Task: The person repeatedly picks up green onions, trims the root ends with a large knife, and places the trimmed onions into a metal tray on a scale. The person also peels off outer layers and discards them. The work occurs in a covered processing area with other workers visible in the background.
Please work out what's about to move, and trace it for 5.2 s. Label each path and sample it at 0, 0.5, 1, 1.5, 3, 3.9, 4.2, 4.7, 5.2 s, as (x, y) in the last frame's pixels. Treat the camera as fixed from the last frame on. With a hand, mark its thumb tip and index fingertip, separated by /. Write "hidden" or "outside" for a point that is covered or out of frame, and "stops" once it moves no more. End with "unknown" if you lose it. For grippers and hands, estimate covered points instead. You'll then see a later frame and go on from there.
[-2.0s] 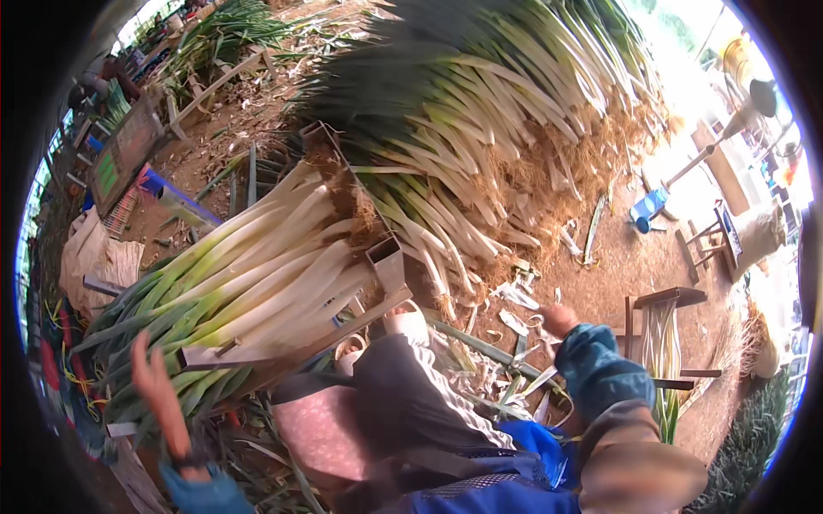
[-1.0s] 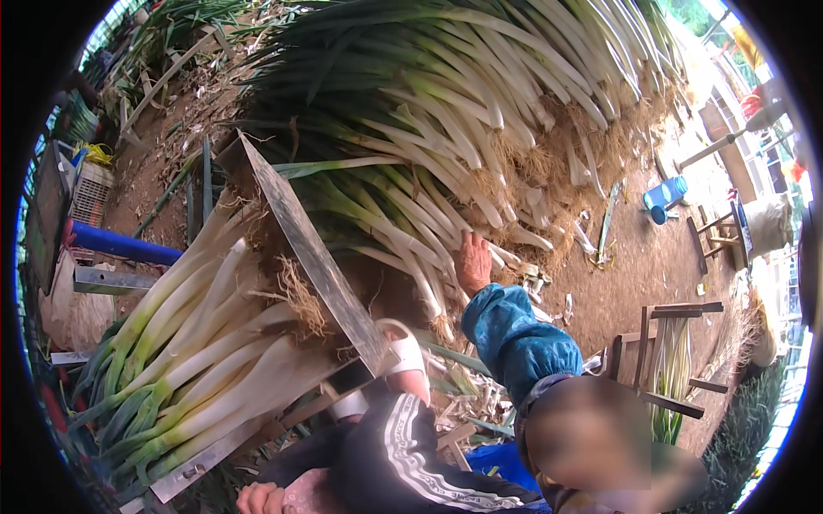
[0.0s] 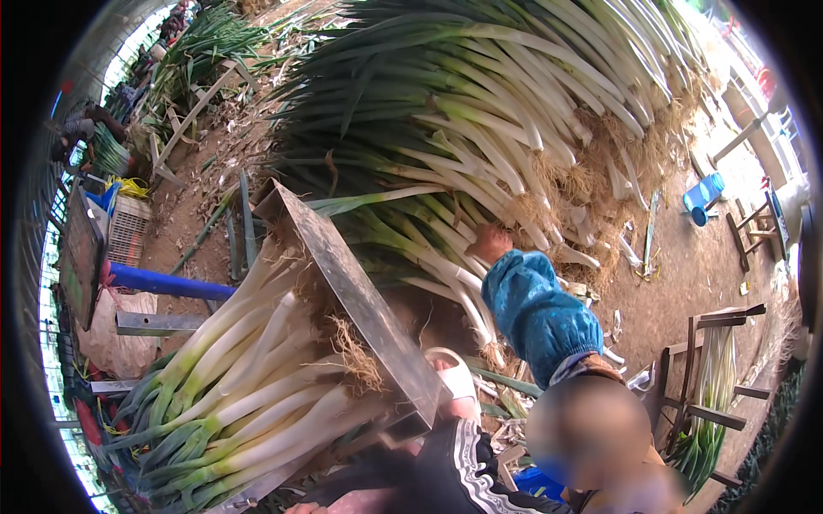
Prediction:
green onion with a ragged leaf: (444, 234) (437, 229) (433, 233) (419, 244) (575, 396) (226, 410) stops
left hand: outside/(329, 513) outside/(329, 509) outside outside (633, 498)/(608, 441) (202, 412)/(175, 402) (212, 414)/(189, 404) (223, 420)/(205, 415) (225, 403)/(203, 398)
right hand: (467, 254)/(478, 240) (469, 270)/(480, 249) (497, 320)/(492, 320) (487, 351)/(476, 348) outside/(627, 494) (332, 370)/(284, 349) (329, 367)/(283, 342) (253, 415)/(217, 385) (262, 391)/(253, 354)

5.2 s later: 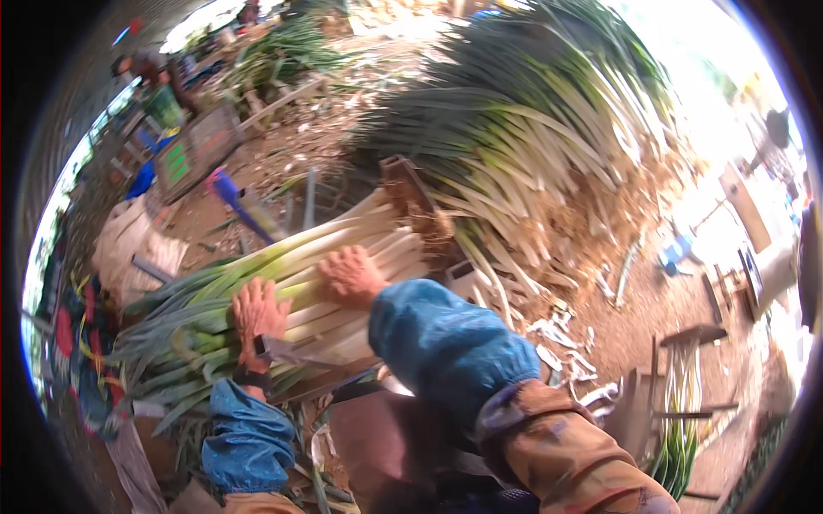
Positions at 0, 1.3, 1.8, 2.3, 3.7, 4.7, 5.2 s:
left hand: (286, 297)/(269, 286) (291, 314)/(275, 296) stops
right hand: (323, 295)/(326, 268) (502, 301)/(499, 295) (511, 324)/(509, 323) (510, 365)/(510, 362) (476, 289)/(479, 280) (483, 328)/(486, 316) (512, 332)/(517, 320)

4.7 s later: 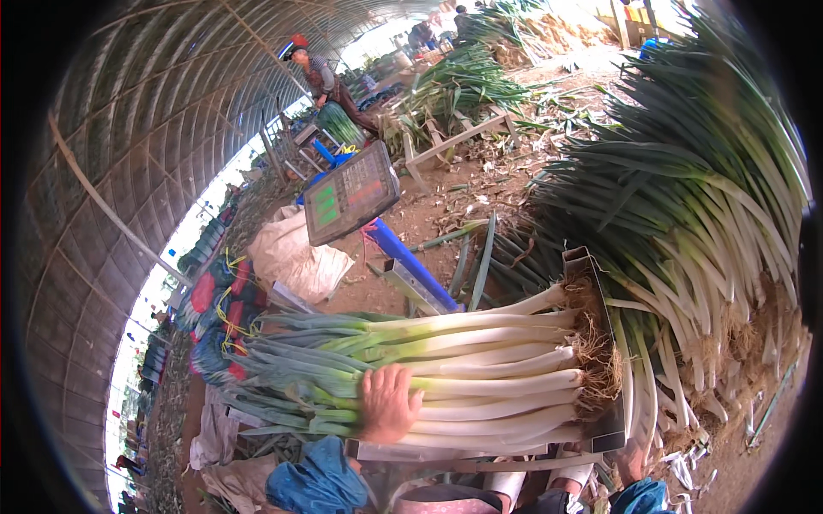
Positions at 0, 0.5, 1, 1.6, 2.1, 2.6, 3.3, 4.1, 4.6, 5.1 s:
right hand: (619, 449)/(628, 436) (646, 451)/(656, 439) (654, 452)/(670, 437) (648, 448)/(660, 427) (646, 444)/(656, 426) (640, 437)/(651, 426) (630, 427)/(635, 418) (635, 439)/(627, 432) (631, 440)/(626, 430) (629, 436)/(627, 422)

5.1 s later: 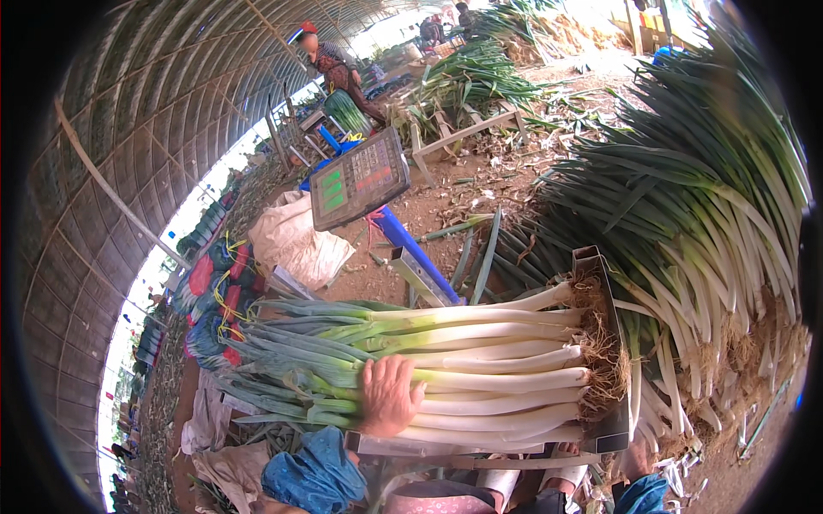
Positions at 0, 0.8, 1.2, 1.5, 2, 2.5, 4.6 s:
long curved green onion: (635, 370) (635, 370) (635, 369) (636, 369) (636, 369) (637, 369) (705, 489)
left hand: (423, 388)/(412, 362) (423, 387)/(413, 362) (423, 388)/(412, 362) (423, 388)/(412, 362) (422, 387)/(412, 362) (423, 387)/(412, 362) (717, 487)/(726, 486)

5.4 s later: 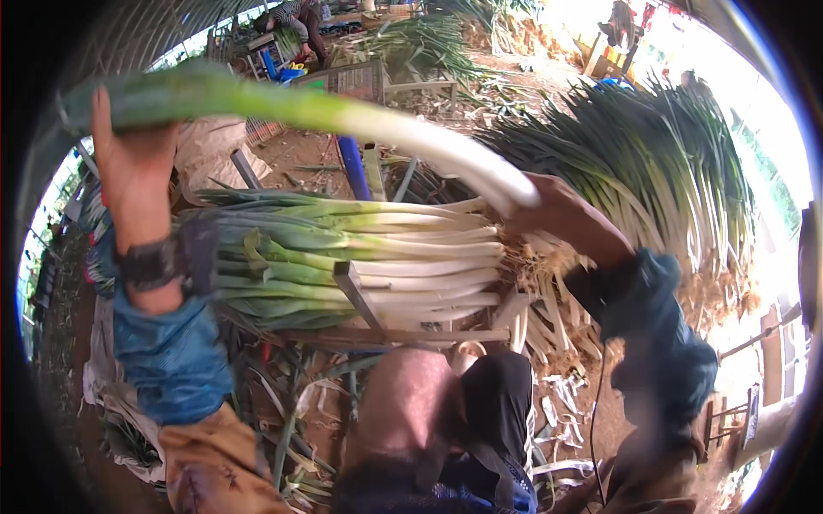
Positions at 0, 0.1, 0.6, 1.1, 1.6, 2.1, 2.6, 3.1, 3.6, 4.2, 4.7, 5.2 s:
long curved green onion: (315, 112) (314, 159) (347, 202) (366, 205) (370, 207) (377, 202) stops
thick leafy green onion: hidden hidden hidden hidden hidden hidden hidden (519, 288) (519, 288) (525, 275) (541, 292) (537, 307)
thin strip of onion peel: hidden hidden (414, 250) (414, 250) (414, 250) (420, 227) (575, 218) hidden hidden hidden hidden hidden
left hand: (114, 102)/(142, 81) (154, 147)/(177, 144) (336, 199)/(329, 176) (358, 207)/(346, 197) (364, 205)/(351, 201) (369, 218)/(361, 190) (365, 229)/(357, 195) (335, 230)/(339, 221) (334, 231)/(344, 215) (331, 205)/(338, 178) (579, 346)/(573, 335) (582, 376)/(580, 380)
right hand: (515, 230)/(501, 198) (475, 221)/(469, 206) (460, 234)/(453, 226) (457, 206)/(455, 204) (432, 217)/(425, 204) (421, 228)/(427, 228) (567, 234)/(564, 241) (553, 416)/(558, 407) (506, 352)/(516, 351) (532, 346)/(539, 343) (524, 348)/(525, 342) (502, 371)/(498, 366)

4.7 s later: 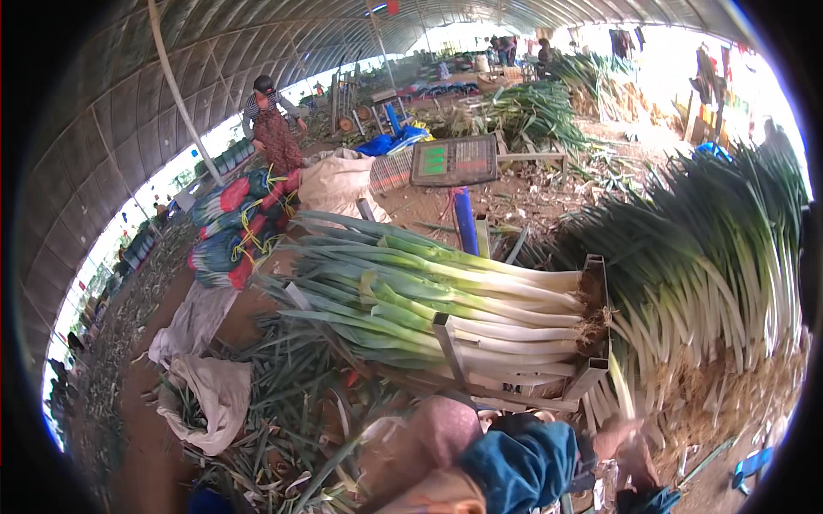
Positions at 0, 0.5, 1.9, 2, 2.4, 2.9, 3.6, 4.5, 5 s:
thick leafy green onion: (616, 370) (610, 384) (610, 392) (614, 395) (610, 385) (617, 399) (626, 440) (668, 352) (391, 209)
left hand: (640, 427)/(639, 416) (639, 460)/(635, 464) (630, 478)/(630, 481) (633, 479)/(631, 481) (623, 480)/(622, 481) (628, 504)/(625, 507) (625, 440)/(625, 431) (617, 296)/(634, 282) (288, 191)/(305, 188)
right hand: (587, 420)/(590, 415) (561, 438)/(559, 434) (620, 507)/(621, 498) outside/(620, 504) outside (614, 498)/(611, 481) outside (643, 501)/(654, 489) (549, 259)/(540, 250)

